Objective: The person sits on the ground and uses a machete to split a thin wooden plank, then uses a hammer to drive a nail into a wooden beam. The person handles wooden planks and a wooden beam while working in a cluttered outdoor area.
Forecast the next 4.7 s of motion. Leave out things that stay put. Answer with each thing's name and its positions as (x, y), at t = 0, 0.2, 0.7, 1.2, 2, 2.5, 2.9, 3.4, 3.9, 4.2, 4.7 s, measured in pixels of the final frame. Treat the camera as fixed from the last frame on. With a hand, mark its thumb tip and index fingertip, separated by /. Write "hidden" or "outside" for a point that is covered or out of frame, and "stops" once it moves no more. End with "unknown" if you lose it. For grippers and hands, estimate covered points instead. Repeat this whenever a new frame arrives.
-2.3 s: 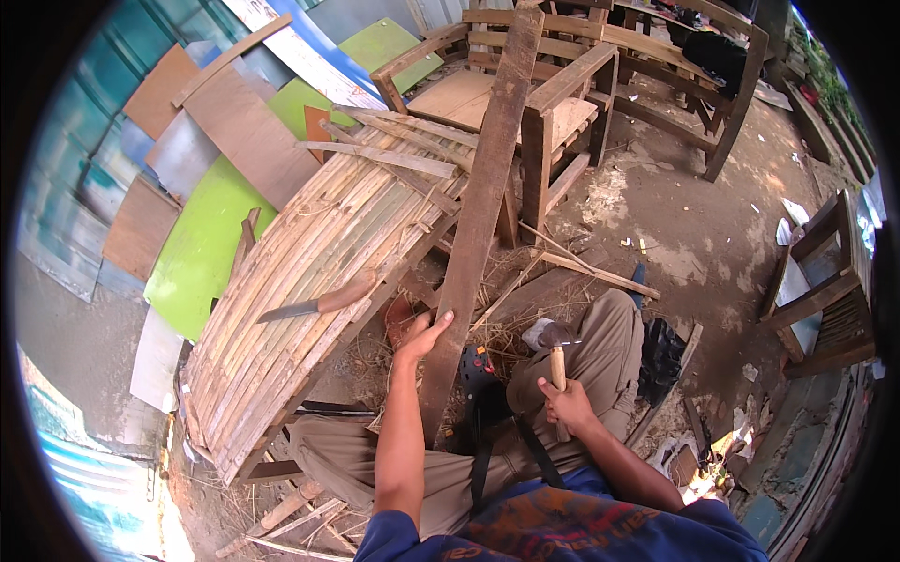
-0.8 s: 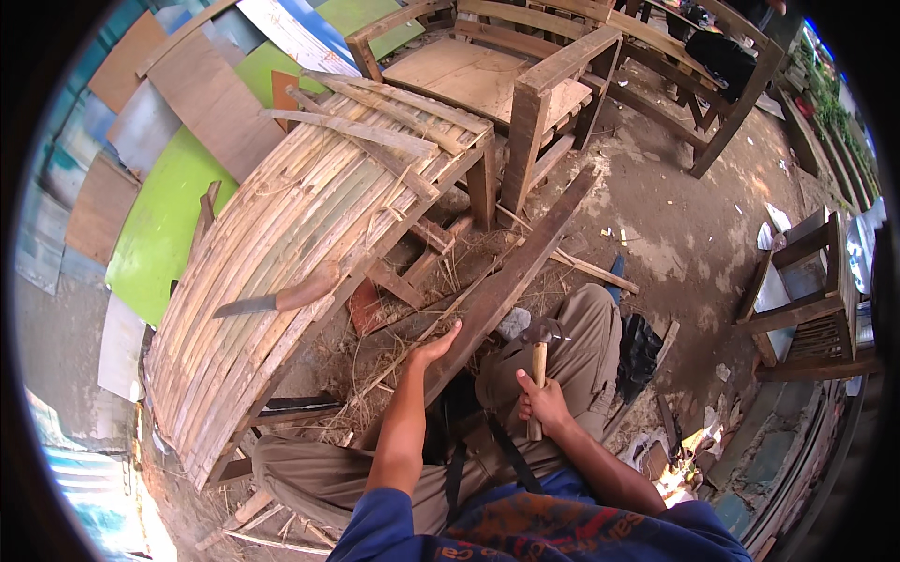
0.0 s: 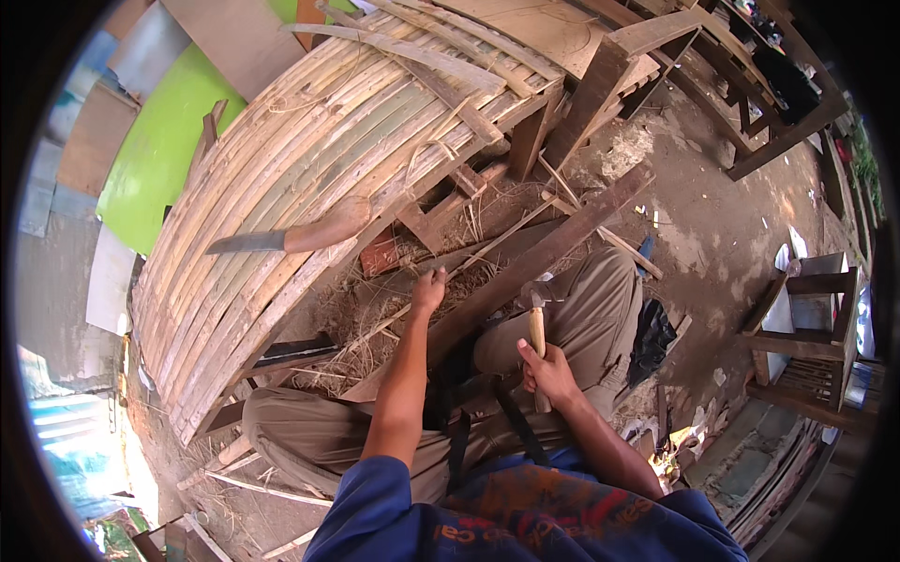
long brown wooden beam: (495, 292) (491, 292) (490, 290) (475, 296) (383, 376) (390, 344) (395, 348) (369, 349) (346, 370) (350, 359) (333, 354)
claw hammer with wooden handle: (537, 334) (556, 338) (547, 333) (509, 343) (520, 321) (489, 324) (508, 329) (478, 339) (470, 355) (458, 388) (442, 421)
left hand: (455, 269)/(447, 272) (472, 313)/(454, 300) (459, 337)/(451, 302) (453, 325)/(436, 304) (358, 347)/(347, 350) (378, 335)/(401, 339) (382, 334)/(403, 331) (337, 356)/(351, 365) (298, 384)/(324, 389) (298, 371)/(319, 368) (291, 361)/(312, 360)
right hand: (525, 339)/(533, 359) (542, 332)/(544, 352) (539, 322)/(532, 335) (502, 330)/(502, 340) (508, 309)/(510, 312) (479, 314)/(481, 314) (496, 319)/(497, 318) (471, 352)/(474, 347) (460, 364)/(466, 362) (456, 408)/(461, 399) (449, 446)/(443, 424)

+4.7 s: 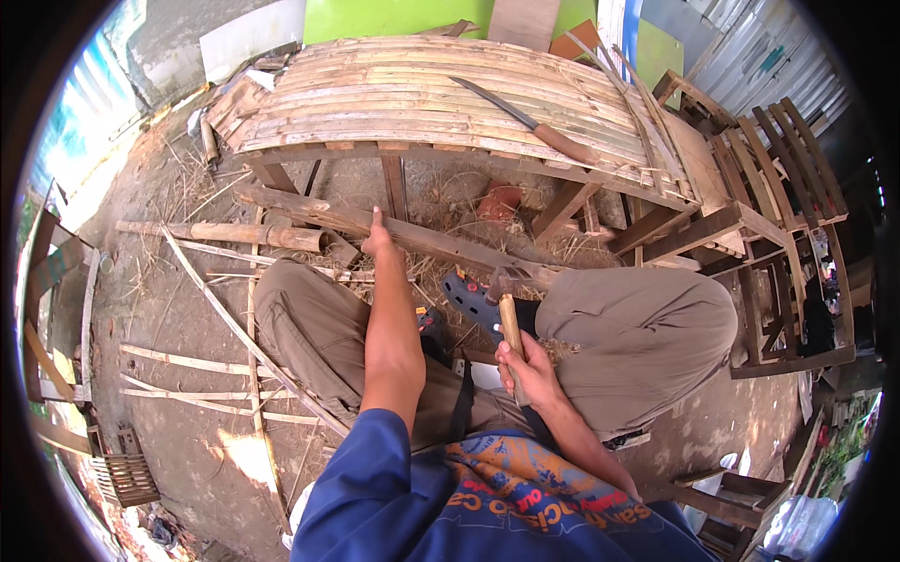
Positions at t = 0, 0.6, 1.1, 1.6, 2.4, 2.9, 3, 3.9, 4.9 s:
long brown wooden beam: (408, 236) (415, 283) (410, 284) (411, 292) (383, 296) (372, 298) (370, 297) (371, 301) (387, 307)
claw hammer with wooden handle: (509, 323) (513, 331) (509, 314) (506, 325) (501, 325) (500, 325) (498, 326) (499, 329) (479, 331)
left hand: (375, 208)/(379, 227) (357, 257)/(365, 276) (376, 284)/(368, 299) (397, 258)/(376, 305) (380, 287)/(365, 289) (389, 296)/(367, 296) (387, 296)/(368, 292) (383, 294)/(365, 308) (398, 308)/(372, 302)
right hand: (501, 345)/(497, 331) (511, 346)/(503, 334) (510, 321)/(500, 319) (508, 327)/(495, 330) (496, 325)/(496, 331) (499, 322)/(492, 329) (499, 323)/(492, 330) (498, 325)/(493, 333) (475, 341)/(470, 326)

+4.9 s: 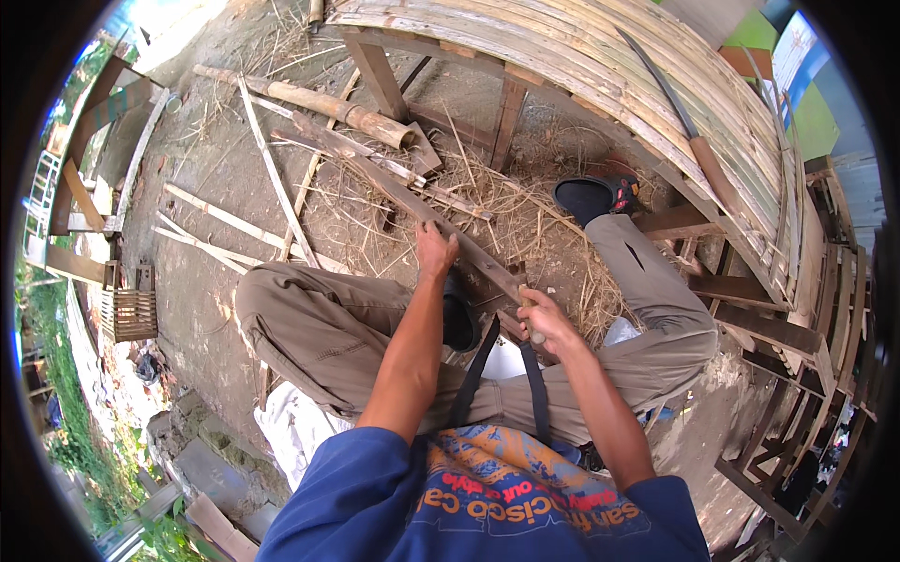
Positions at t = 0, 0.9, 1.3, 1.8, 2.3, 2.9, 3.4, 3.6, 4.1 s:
claw hammer with wooden handle: (527, 302) (502, 276) (531, 279) (506, 258) (488, 244) (498, 273) (509, 284) (506, 290) (516, 288)
left hand: (455, 237)/(430, 219) (480, 249)/(463, 235) (479, 244)/(462, 236) (455, 247)/(455, 253) (477, 231)/(488, 249) (473, 256)/(483, 262) (519, 306)/(525, 286) (529, 313)/(520, 295) (545, 297)/(531, 294)
right hand: (519, 311)/(520, 291) (512, 279)/(503, 272) (511, 267)/(520, 277) (484, 250)/(494, 262) (483, 219)/(489, 249) (528, 248)/(498, 268) (495, 211)/(498, 218) (454, 180)/(455, 183) (419, 167)/(445, 163)

